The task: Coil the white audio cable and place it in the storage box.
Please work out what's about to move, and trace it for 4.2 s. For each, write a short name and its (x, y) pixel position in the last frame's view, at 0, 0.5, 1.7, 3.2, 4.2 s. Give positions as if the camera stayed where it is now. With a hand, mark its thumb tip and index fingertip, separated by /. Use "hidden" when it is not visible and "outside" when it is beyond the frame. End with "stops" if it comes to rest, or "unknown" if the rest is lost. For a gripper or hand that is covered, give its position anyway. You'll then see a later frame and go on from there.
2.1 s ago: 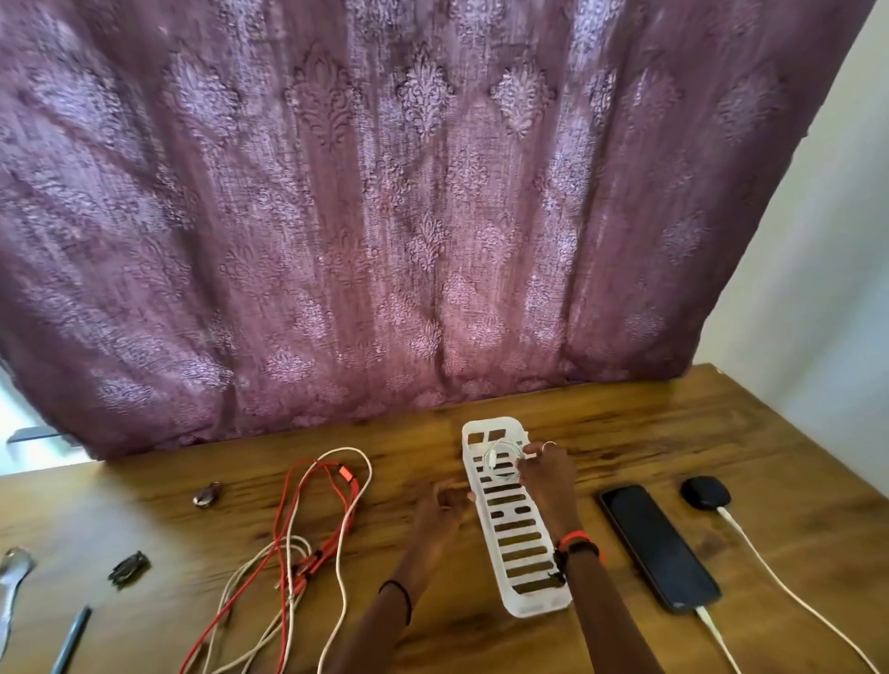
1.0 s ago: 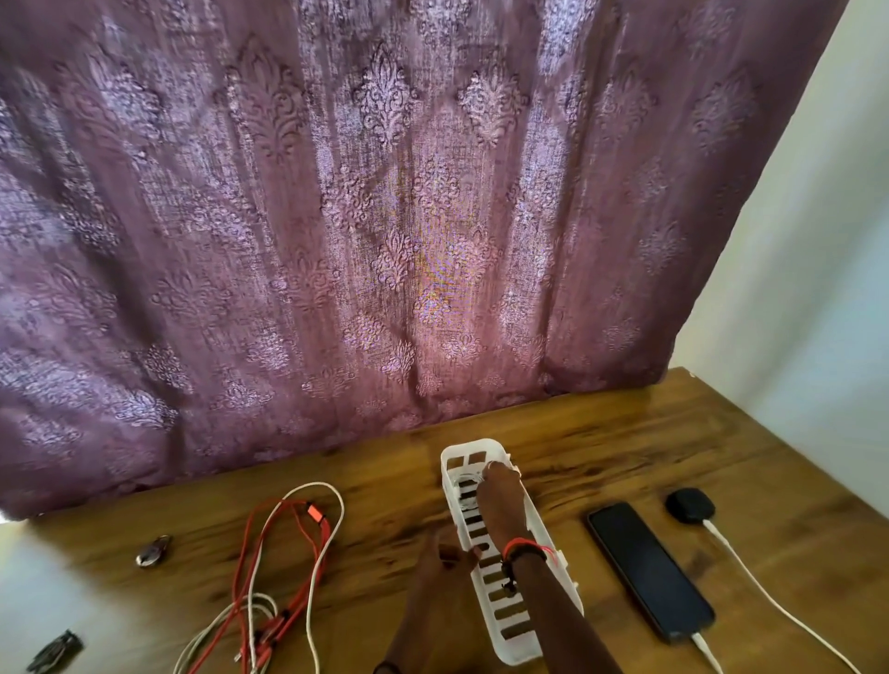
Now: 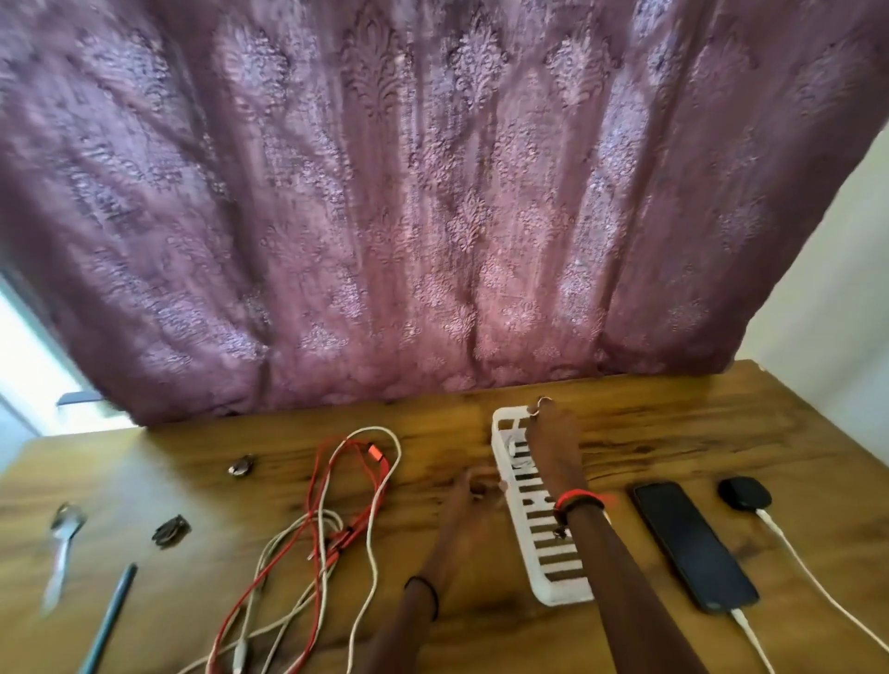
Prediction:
thick white cable: (372, 521) (372, 521) (312, 518) (249, 418) (333, 305)
red multi-connector cable: (322, 535) (322, 535) (322, 535) (319, 529) (371, 540)
left hand: (498, 489)/(501, 476) (380, 536)/(363, 523) (310, 416)/(334, 439) (99, 291)/(111, 311) (199, 353)/(219, 348)
right hand: (544, 421)/(533, 416) (407, 507)/(400, 499) (349, 395)/(338, 362) (363, 437)/(362, 391) (340, 284)/(344, 275)

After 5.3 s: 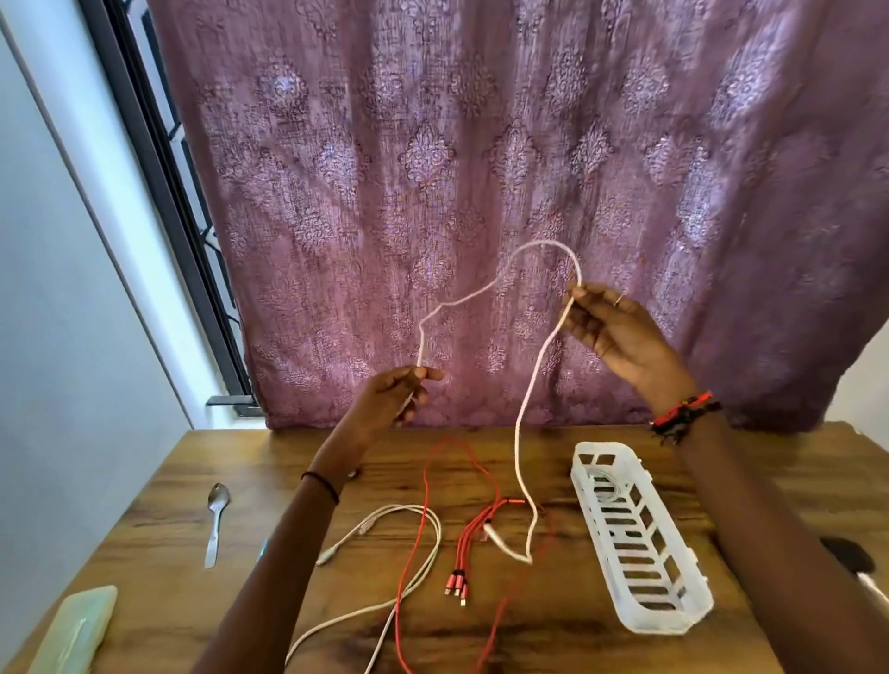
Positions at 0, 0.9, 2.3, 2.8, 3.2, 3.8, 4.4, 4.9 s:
thick white cable: (563, 299) (518, 499) (515, 470) (510, 481) (478, 501) (499, 483) (521, 498) (517, 464)
left hand: (417, 370)/(438, 375) (399, 420)/(420, 421) (479, 366)/(488, 355) (460, 406)/(466, 408) (458, 394)/(477, 406) (442, 345)/(458, 330) (463, 356)/(470, 356) (447, 356)/(453, 371)
right hand: (576, 296)/(569, 289) (529, 427)/(512, 422) (487, 408)/(481, 402) (490, 417)/(475, 408) (491, 377)/(482, 364) (484, 387)/(493, 377) (463, 399)/(455, 397) (468, 357)/(458, 356)

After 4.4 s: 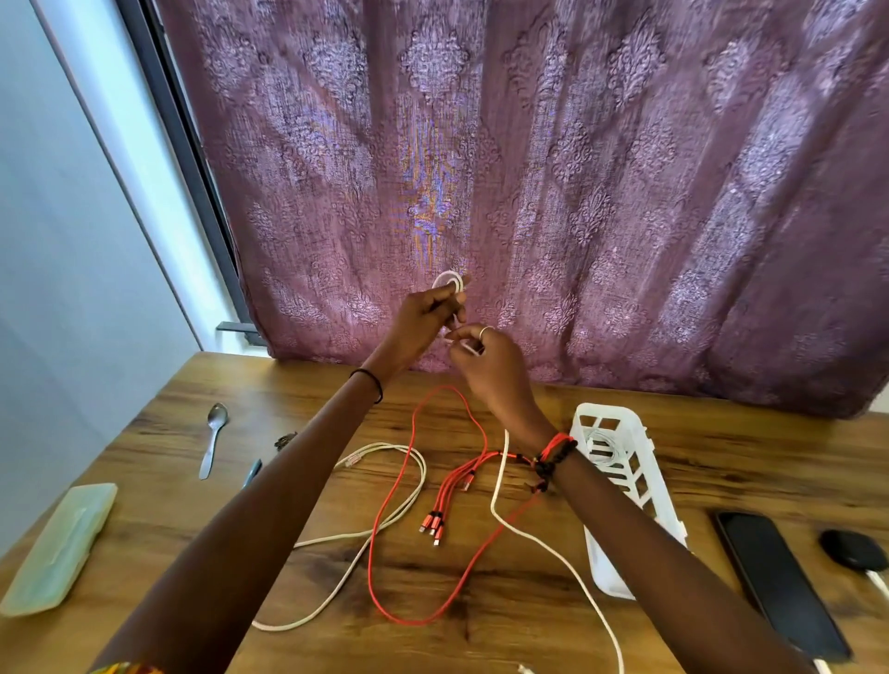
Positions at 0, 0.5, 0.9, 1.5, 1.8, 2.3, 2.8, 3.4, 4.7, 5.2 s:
thick white cable: (504, 452) (503, 416) (499, 391) (479, 331) (442, 285) (452, 264) (460, 294) (468, 295) (451, 282) (468, 324)
left hand: (461, 298)/(469, 300) (442, 296)/(448, 313) (434, 285)/(461, 301) (426, 270)/(460, 259) (422, 258)/(446, 248) (454, 247)/(457, 274) (456, 289)/(481, 292) (455, 271)/(485, 279) (466, 288)/(455, 302) (465, 308)/(480, 326)
right hand: (453, 343)/(446, 341) (462, 298)/(452, 297) (458, 274)/(453, 270) (467, 279)/(458, 266) (450, 303)/(441, 305) (448, 303)/(456, 297) (479, 269)/(474, 267) (479, 263)/(472, 257) (458, 347)/(450, 345) (493, 310)/(478, 302)

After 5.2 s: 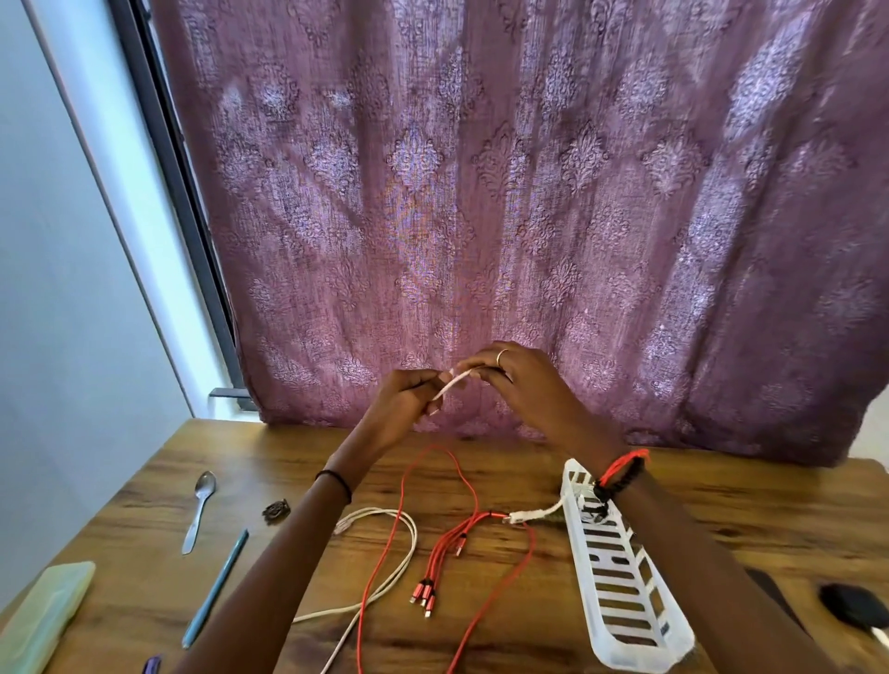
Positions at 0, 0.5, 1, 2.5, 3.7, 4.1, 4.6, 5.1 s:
thick white cable: (451, 385) (466, 399) (479, 413) (472, 425) (483, 410) (501, 428) (489, 422) (500, 421)
left hand: (448, 371)/(463, 386) (461, 381)/(485, 386) (472, 397)/(499, 404) (459, 403)/(479, 396) (469, 400)/(482, 387) (491, 418)/(508, 411) (475, 411)/(491, 407) (477, 412)/(483, 404)
right hand: (474, 371)/(459, 364) (482, 377)/(472, 361) (484, 416)/(486, 372) (479, 423)/(487, 399) (499, 409)/(507, 421) (511, 420)/(513, 441) (495, 412)/(485, 433) (492, 418)/(489, 416)

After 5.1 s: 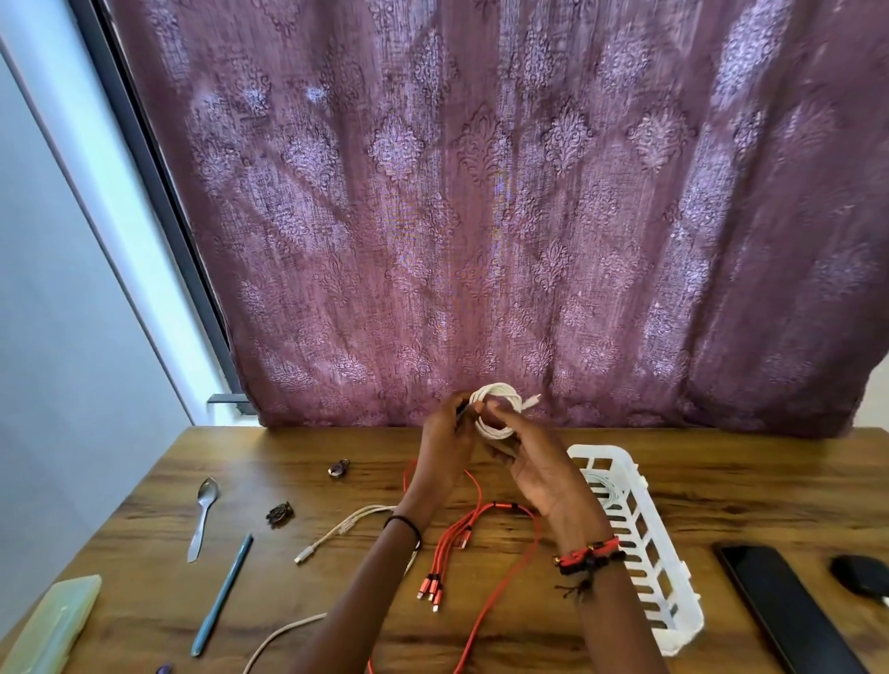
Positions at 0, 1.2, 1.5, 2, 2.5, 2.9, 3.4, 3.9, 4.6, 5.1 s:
thick white cable: (496, 411) (493, 397) (480, 408) (466, 397) (485, 394) (494, 396) (497, 405) (478, 408) (498, 414) (485, 424)
left hand: (473, 404)/(479, 396) (474, 393)/(480, 381) (458, 400)/(462, 385) (449, 398)/(457, 396) (477, 406)/(486, 398) (483, 412)/(497, 406) (486, 414)/(483, 421) (465, 414)/(468, 403) (483, 432)/(491, 407) (478, 443)/(478, 413)
right hand: (487, 409)/(484, 408) (501, 412)/(519, 395) (512, 424)/(499, 413) (505, 411)/(497, 407) (514, 401)/(511, 420) (512, 399)/(507, 404) (514, 406)/(511, 410) (489, 412)/(497, 410) (506, 412)/(496, 417) (492, 436)/(500, 431)

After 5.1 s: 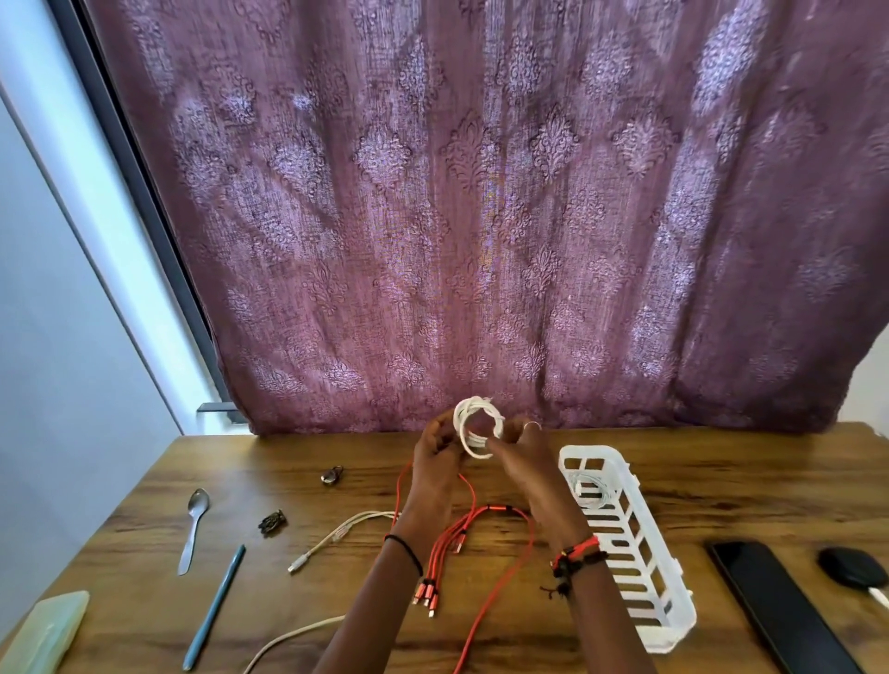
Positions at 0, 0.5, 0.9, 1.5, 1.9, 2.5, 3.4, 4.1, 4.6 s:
thick white cable: (478, 427) (464, 423) (469, 437) (464, 436) (473, 419) (466, 416) (467, 414) (496, 428) (469, 426)
left hand: (471, 446)/(470, 417) (459, 445)/(460, 427) (461, 449)/(477, 430) (456, 439)/(470, 417) (465, 427)/(478, 400) (464, 438)/(470, 401) (445, 422)/(460, 398) (480, 429)/(493, 410) (460, 419)/(477, 417)
right hand: (484, 438)/(493, 433) (488, 426)/(483, 415) (483, 428)/(472, 411) (480, 423)/(473, 414) (492, 402)/(487, 402) (477, 412)/(486, 373) (466, 428)/(468, 386) (511, 452)/(473, 399) (481, 430)/(476, 418)

